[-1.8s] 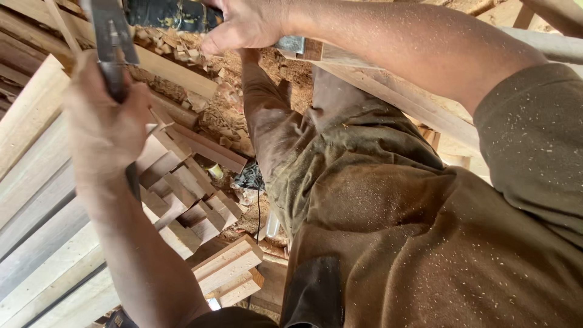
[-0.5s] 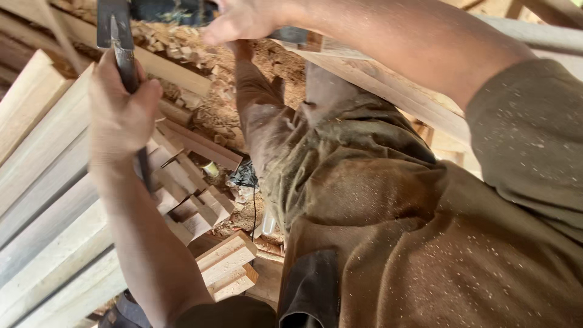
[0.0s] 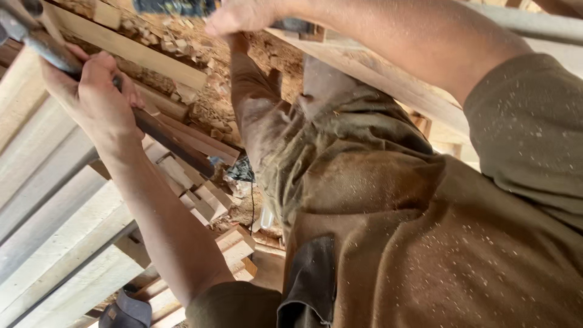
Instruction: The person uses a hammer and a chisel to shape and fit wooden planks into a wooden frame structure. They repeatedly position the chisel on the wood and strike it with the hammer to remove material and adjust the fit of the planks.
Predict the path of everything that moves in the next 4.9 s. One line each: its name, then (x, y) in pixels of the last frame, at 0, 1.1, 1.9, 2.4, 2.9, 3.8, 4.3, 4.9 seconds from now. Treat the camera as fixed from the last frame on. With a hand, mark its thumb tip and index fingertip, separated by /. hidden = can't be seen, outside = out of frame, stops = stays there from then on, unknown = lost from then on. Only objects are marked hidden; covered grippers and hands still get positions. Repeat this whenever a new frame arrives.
claw hammer with dark handle: (96, 84) (135, 73) (114, 73) (86, 97) (129, 77) (144, 100) (119, 99) (114, 105)
chisel with tape-wrapped handle: (223, 11) (226, 6) (229, 13) (247, 13) (239, 9) (245, 16) (279, 9) outside
left hand: (113, 69)/(100, 73) (130, 64)/(120, 56) (131, 57)/(115, 39) (107, 84)/(94, 85) (119, 65)/(116, 71) (124, 80)/(117, 81) (155, 94)/(144, 96) (140, 95)/(128, 101)
right hand: (214, 30)/(241, 33) (223, 34)/(196, 8) (221, 41)/(205, 24) (222, 31)/(220, 40) (227, 42)/(234, 41) (230, 49)/(222, 42) (242, 40)/(244, 42) (241, 28)/(239, 34)

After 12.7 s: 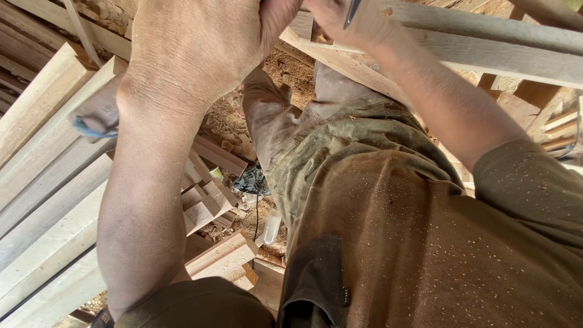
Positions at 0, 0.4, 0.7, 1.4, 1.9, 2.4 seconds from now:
claw hammer with dark handle: hidden (265, 14) (294, 82) (254, 155) (257, 150) (257, 151)
chisel with tape-wrapped handle: (352, 13) (335, 22) (341, 46) (256, 129) (263, 123) (264, 124)
long notched wooden plank: (483, 55) (483, 55) (483, 55) (467, 56) (462, 40) (459, 40)
right hand: (308, 4)/(322, 18) outside/(342, 0) (320, 67)/(318, 59) (492, 91)/(489, 35) (509, 83)/(490, 30) (506, 83)/(486, 34)

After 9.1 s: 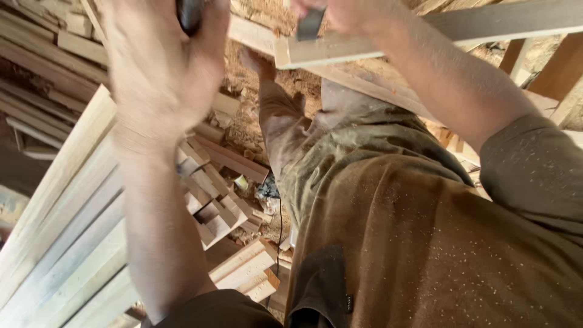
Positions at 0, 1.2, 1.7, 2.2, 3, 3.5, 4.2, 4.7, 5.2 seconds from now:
claw hammer with dark handle: (189, 14) (252, 172) (257, 183) (254, 185) (259, 152) (326, 113) (451, 55) (440, 31) outside
chisel with tape-wrapped handle: hidden (257, 139) (256, 149) (253, 150) (274, 118) (356, 88) (473, 88) (572, 89) outside
long notched wooden plank: (465, 27) (447, 20) hidden hidden (380, 72) (448, 83) (537, 78) stops
left hand: (198, 4)/outside (258, 151)/(266, 159) (260, 162)/(269, 168) (257, 164)/(258, 164) (273, 135)/(272, 132) (345, 110)/(347, 104) (473, 74)/(483, 75) (462, 52)/(455, 55) outside

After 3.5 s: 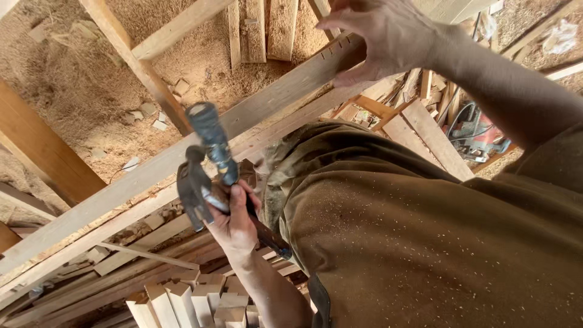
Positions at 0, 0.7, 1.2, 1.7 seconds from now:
claw hammer with dark handle: (226, 208) (226, 130) (198, 136) (191, 49)
chisel with tape-wrapped handle: (227, 169) (286, 94) (343, 22) (337, 13)
left hand: (237, 189)/(234, 184) (258, 113)/(262, 110) (230, 119)/(229, 127) (208, 36)/(193, 9)

